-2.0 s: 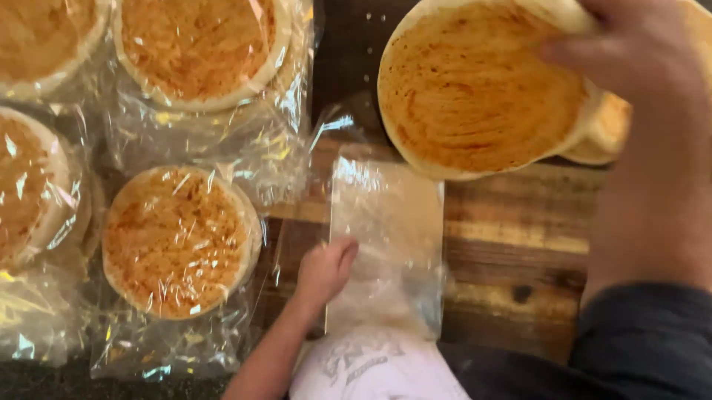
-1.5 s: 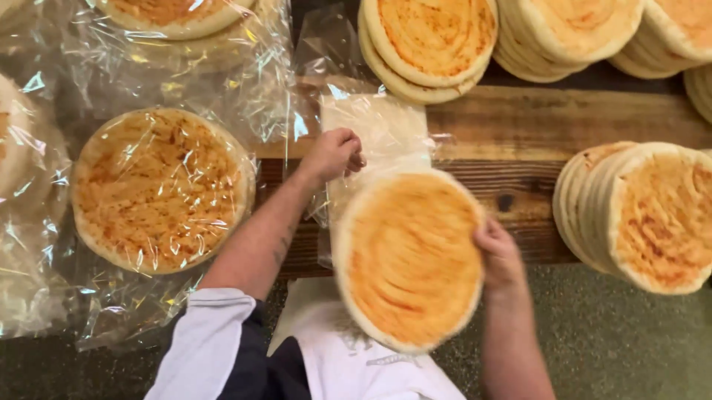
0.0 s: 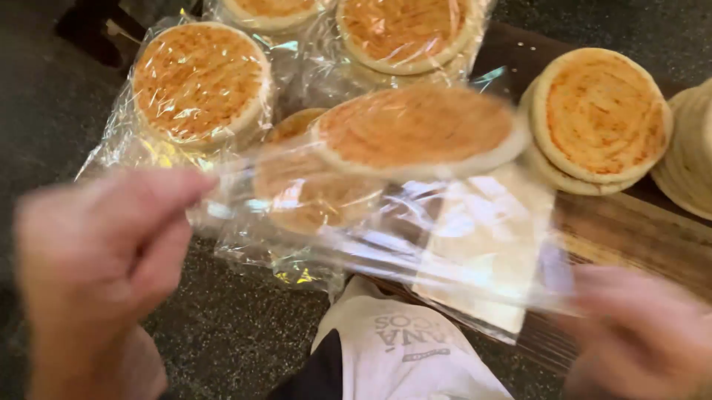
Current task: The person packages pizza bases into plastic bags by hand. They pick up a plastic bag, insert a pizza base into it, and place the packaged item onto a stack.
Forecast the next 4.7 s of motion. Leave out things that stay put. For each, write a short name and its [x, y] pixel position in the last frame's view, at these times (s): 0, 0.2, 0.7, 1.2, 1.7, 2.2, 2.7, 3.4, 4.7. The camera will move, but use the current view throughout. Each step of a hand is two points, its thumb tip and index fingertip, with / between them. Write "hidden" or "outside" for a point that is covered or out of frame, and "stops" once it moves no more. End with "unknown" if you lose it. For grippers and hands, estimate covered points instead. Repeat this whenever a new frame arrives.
pizza base with tomato sauce: [418, 131] [323, 167] [309, 166] stops
clear plastic bag: [400, 189] [314, 191] [301, 191] stops
clear plastic bag: hidden hidden hidden hidden [477, 256] [439, 289] [677, 275] [536, 240] [479, 193]
left hand: [175, 208]/[201, 211] [253, 241]/[255, 208] [319, 239]/[315, 203] [471, 289]/[464, 285] [429, 318]/[465, 276] [444, 305]/[459, 249] [555, 285]/[568, 279] [566, 202]/[594, 172] [405, 194]/[401, 183]
right hand: [513, 304]/[514, 304] [401, 239]/[403, 229] [412, 239]/[416, 228] [482, 329]/[481, 330] [451, 292]/[471, 279] [414, 326]/[412, 330] [620, 277]/[697, 275] [562, 271]/[561, 280] [512, 263]/[518, 270]

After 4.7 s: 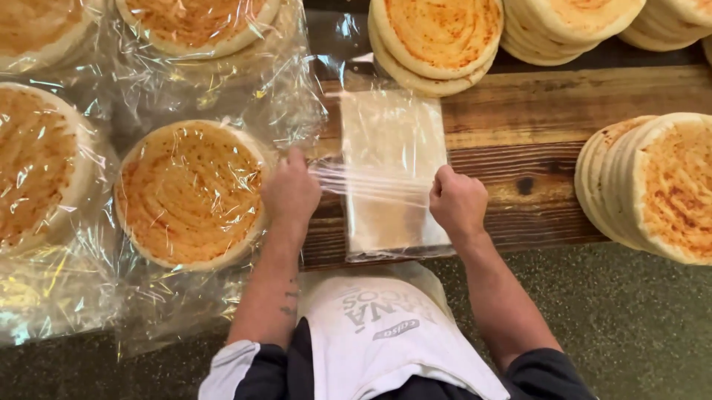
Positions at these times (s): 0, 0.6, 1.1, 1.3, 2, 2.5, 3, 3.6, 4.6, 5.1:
pizza base with tomato sauce: [437, 24] [437, 24] [454, 4] [557, 16] [396, 224] [394, 223] [317, 204] [190, 174] stops
clear plastic bag: [376, 139] [386, 151] [382, 133] [380, 128] [380, 117] [381, 141] [375, 126] [195, 201] stops
clear plastic bag: hidden hidden hidden hidden hidden hidden hidden hidden [402, 176] [424, 187]
left hand: [313, 174]/[303, 166] [358, 184]/[359, 181] [388, 183]/[382, 181] [392, 161]/[384, 164] [380, 163]/[381, 164] [323, 221]/[316, 214] [238, 130]/[229, 148] [159, 313]/[119, 291] [409, 222]/[398, 220] [418, 269]/[425, 218]
right hand: [436, 185]/[443, 188] [462, 31]/[475, 6] outside [644, 29]/outside [458, 231]/[484, 205] [460, 193]/[461, 191] [507, 121]/[509, 120] [304, 191]/[315, 179] [443, 229]/[444, 214] [434, 229]/[432, 216]

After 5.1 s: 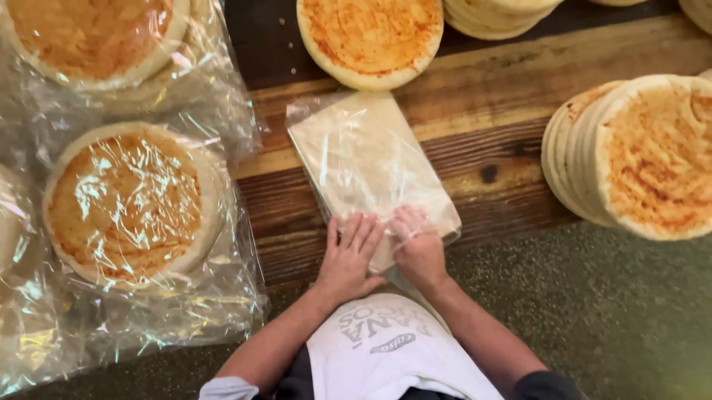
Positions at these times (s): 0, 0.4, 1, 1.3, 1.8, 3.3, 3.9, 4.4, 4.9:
pizza base with tomato sauce: [370, 22] [370, 22] [370, 22] [370, 22] [370, 22] [370, 22] [366, 13] outside [366, 228]
clear plastic bag: [380, 189] [367, 265] [438, 159] [393, 176] [357, 160] [336, 80] [337, 141] [332, 140] [320, 117]
left hand: [384, 274]/[383, 222] [374, 250]/[354, 211] [412, 168]/[408, 146] [384, 130]/[381, 120] [429, 192]/[418, 175] [145, 109]/[163, 128] [310, 197]/[312, 193] [345, 170]/[348, 159] [347, 155]/[346, 158]
right hand: [394, 232]/[392, 219] [380, 321]/[392, 330] [502, 166]/[503, 162] [479, 150]/[479, 151] [434, 169]/[438, 184] [489, 119]/[474, 130] [411, 54]/[442, 50] [518, 41]/outside [423, 244]/[437, 220]

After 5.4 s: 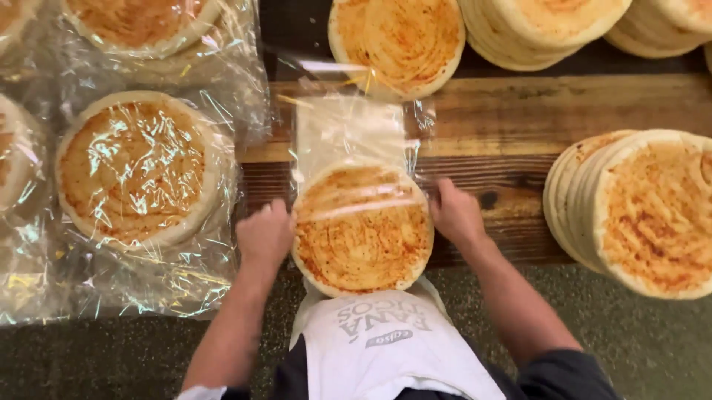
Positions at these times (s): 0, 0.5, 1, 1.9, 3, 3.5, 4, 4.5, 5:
pizza base with tomato sauce: [362, 228] [388, 176] [33, 22] [129, 158] stops
clear plastic bag: [358, 150] [394, 209] [173, 53] [131, 190] stops
clear plastic bag: hidden hidden hidden hidden [353, 209] [360, 279] [438, 161] [396, 169] [347, 169]
left hand: [289, 221]/[279, 217] [224, 246]/[255, 244] outside [258, 242]/[240, 206] [343, 278]/[338, 221] [341, 233]/[354, 227] [396, 142]/[394, 144] [415, 76]/[401, 55] [409, 208]/[395, 178]
right hand: [430, 198]/[435, 189] [580, 215]/[565, 201] [496, 87]/[490, 87] [348, 202]/[364, 182] [354, 252]/[359, 256] [406, 284]/[421, 312] [489, 155]/[501, 141] [459, 179]/[455, 183] [437, 189]/[429, 211]

